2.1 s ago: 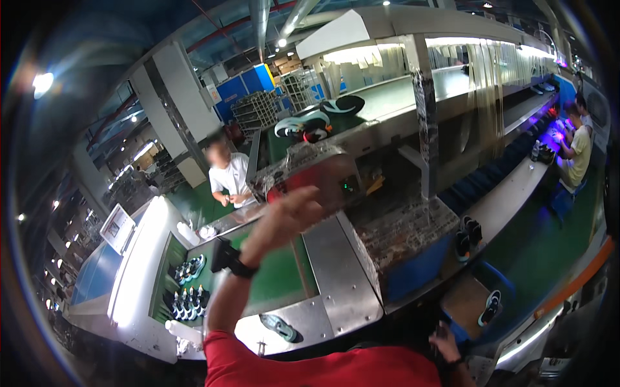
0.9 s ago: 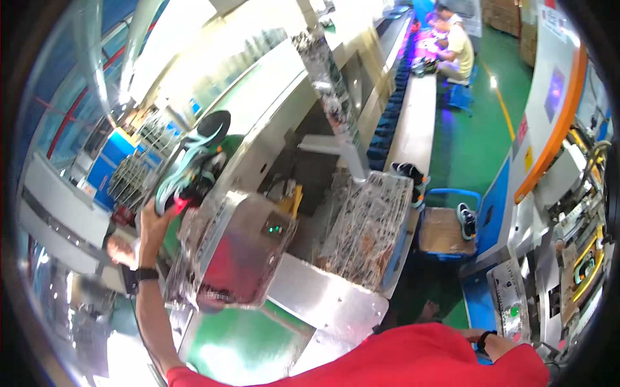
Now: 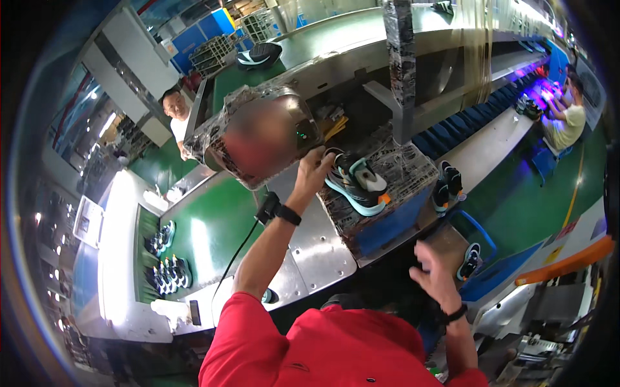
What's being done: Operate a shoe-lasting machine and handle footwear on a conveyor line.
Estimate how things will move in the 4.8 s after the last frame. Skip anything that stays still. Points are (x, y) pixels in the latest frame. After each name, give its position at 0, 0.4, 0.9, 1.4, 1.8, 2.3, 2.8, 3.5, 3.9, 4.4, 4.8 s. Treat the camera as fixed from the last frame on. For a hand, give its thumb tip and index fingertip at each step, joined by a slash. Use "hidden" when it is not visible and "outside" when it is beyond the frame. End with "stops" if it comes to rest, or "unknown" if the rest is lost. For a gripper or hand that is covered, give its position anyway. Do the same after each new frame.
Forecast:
black and mint sneaker: (356, 184) (337, 176) (330, 171) (342, 174) (338, 172) (341, 176) stops
black and mint sneaker: (259, 55) (259, 55) (259, 55) (259, 55) (251, 67) (288, 131) outside hidden hidden outside outside
black and mint sneaker: hidden hidden hidden hidden hidden outside outside outside outside (476, 325) (426, 358)
left hand: (331, 154)/(325, 150) (347, 185)/(331, 159) (351, 193)/(344, 167) (360, 199)/(351, 171) (350, 202)/(343, 177) (285, 166)/(343, 169) outside outside/(517, 386) outside (451, 332)/(460, 317) (408, 362)/(413, 353)
right hand: (410, 272)/(418, 244) (349, 206)/(366, 176) (348, 171)/(365, 136) (260, 61)/(261, 36) (261, 72)/(259, 55) (385, 124)/(350, 63) outside unknown

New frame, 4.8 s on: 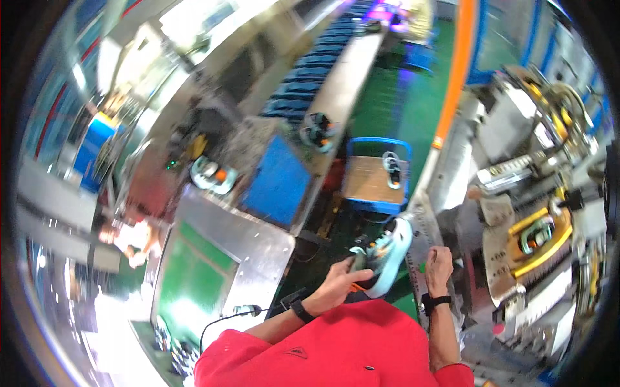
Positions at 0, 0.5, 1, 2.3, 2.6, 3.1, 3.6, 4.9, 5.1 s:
black and mint sneaker: (213, 175) (213, 175) (213, 175) (217, 156) (199, 162) (298, 218) (510, 358) (537, 238) (537, 238)
black and mint sneaker: (383, 256) (285, 286) (224, 268) (177, 249) stops
black and mint sneaker: hidden hidden hidden hidden hidden (550, 283) (550, 283) (402, 196) (375, 232)
left hand: (368, 271)/(371, 262) (290, 292)/(294, 290) (237, 270)/(239, 270) (259, 247)/(263, 241) (268, 266)/(279, 265) (291, 232)/(302, 205) (527, 261)/(524, 238) (374, 227)/(378, 214) (364, 252)/(365, 246)
right hand: (436, 253)/(436, 250) (426, 230)/(428, 222) (231, 155)/(228, 135) (231, 163)/(228, 138) (222, 175)/(218, 147) (301, 240)/(338, 208) (493, 371)/(511, 368) (547, 249)/(550, 256) (499, 240)/(498, 238)

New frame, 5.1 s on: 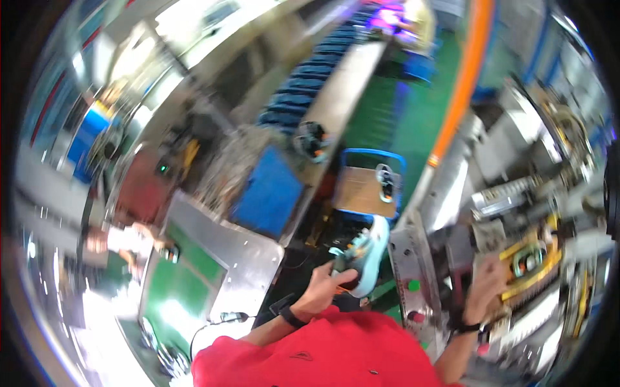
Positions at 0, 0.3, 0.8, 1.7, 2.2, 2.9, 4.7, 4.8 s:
black and mint sneaker: (363, 256) (317, 293) (220, 290) (196, 283) (207, 274) hidden hidden hidden
black and mint sneaker: (141, 101) (141, 101) (141, 101) (122, 147) (130, 117) (274, 239) (530, 253) (529, 255)
black and mint sneaker: hidden hidden hidden hidden hidden hidden (401, 217) (374, 217)
left hand: (352, 272)/(353, 264) (322, 295)/(325, 293) (234, 288)/(236, 290) (214, 287)/(209, 292) (220, 280)/(216, 286) (224, 220)/(288, 245) (382, 236)/(388, 221) (356, 232)/(360, 222)
right hand: (490, 263)/(489, 260) (420, 263)/(421, 259) (395, 182)/(397, 173) (116, 159)/(115, 145) (118, 120)/(119, 108) (263, 183)/(272, 149) (529, 252)/(539, 256) (532, 251)/(543, 257)

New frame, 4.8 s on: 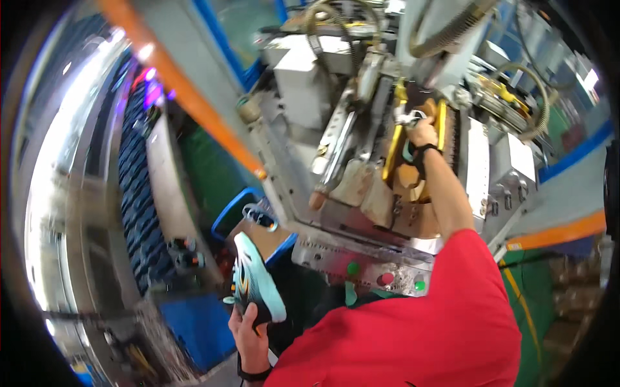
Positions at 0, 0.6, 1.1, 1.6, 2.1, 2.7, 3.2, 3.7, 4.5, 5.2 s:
black and mint sneaker: (254, 281) (282, 343) outside outside outside outside hidden hidden hidden hidden
black and mint sneaker: hidden hidden hidden hidden (97, 367) hidden (115, 383) (390, 265) (429, 271) (400, 268)
left hand: (254, 306)/(252, 294) (279, 356)/(283, 352) outside (259, 386)/outside outside outside (176, 378)/(168, 353) (366, 293)/(356, 255) (405, 282)/(422, 273) (367, 281)/(396, 274)
right hand: (414, 130)/(429, 121) (341, 243)/(335, 238) (207, 228)/(205, 217) unknown

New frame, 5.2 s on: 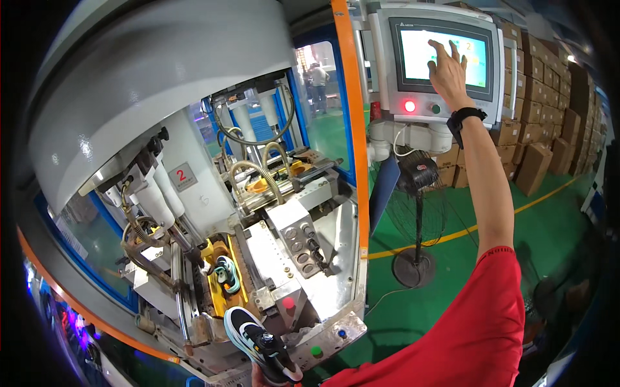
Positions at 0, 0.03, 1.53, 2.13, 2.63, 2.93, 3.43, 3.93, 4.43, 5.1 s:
black and mint sneaker: (262, 345) (262, 345) hidden hidden outside (276, 308) (354, 259) (242, 261) (222, 272) (218, 272)
black and mint sneaker: hidden hidden hidden hidden (263, 266) (263, 266) (242, 263) (215, 312) outside outside

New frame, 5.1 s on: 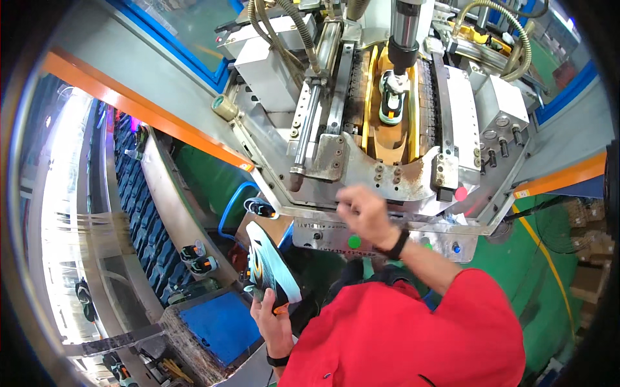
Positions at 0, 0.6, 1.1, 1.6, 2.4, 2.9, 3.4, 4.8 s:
black and mint sneaker: hidden hidden hidden hidden hidden hidden (284, 386) (317, 173)
black and mint sneaker: (271, 266) (280, 281) (271, 349) (283, 383) outside hidden hidden hidden
black and mint sneaker: (123, 360) (123, 360) (123, 360) (123, 360) (124, 365) outside (189, 338) (398, 98)
left hand: (267, 292)/(265, 284) (281, 299)/(274, 287) (289, 344)/(282, 340) (288, 377)/(289, 377) outside outside/(199, 384) (202, 355)/(192, 331) (320, 222)/(319, 198)
right hand: (346, 203)/(348, 192) outside unknown

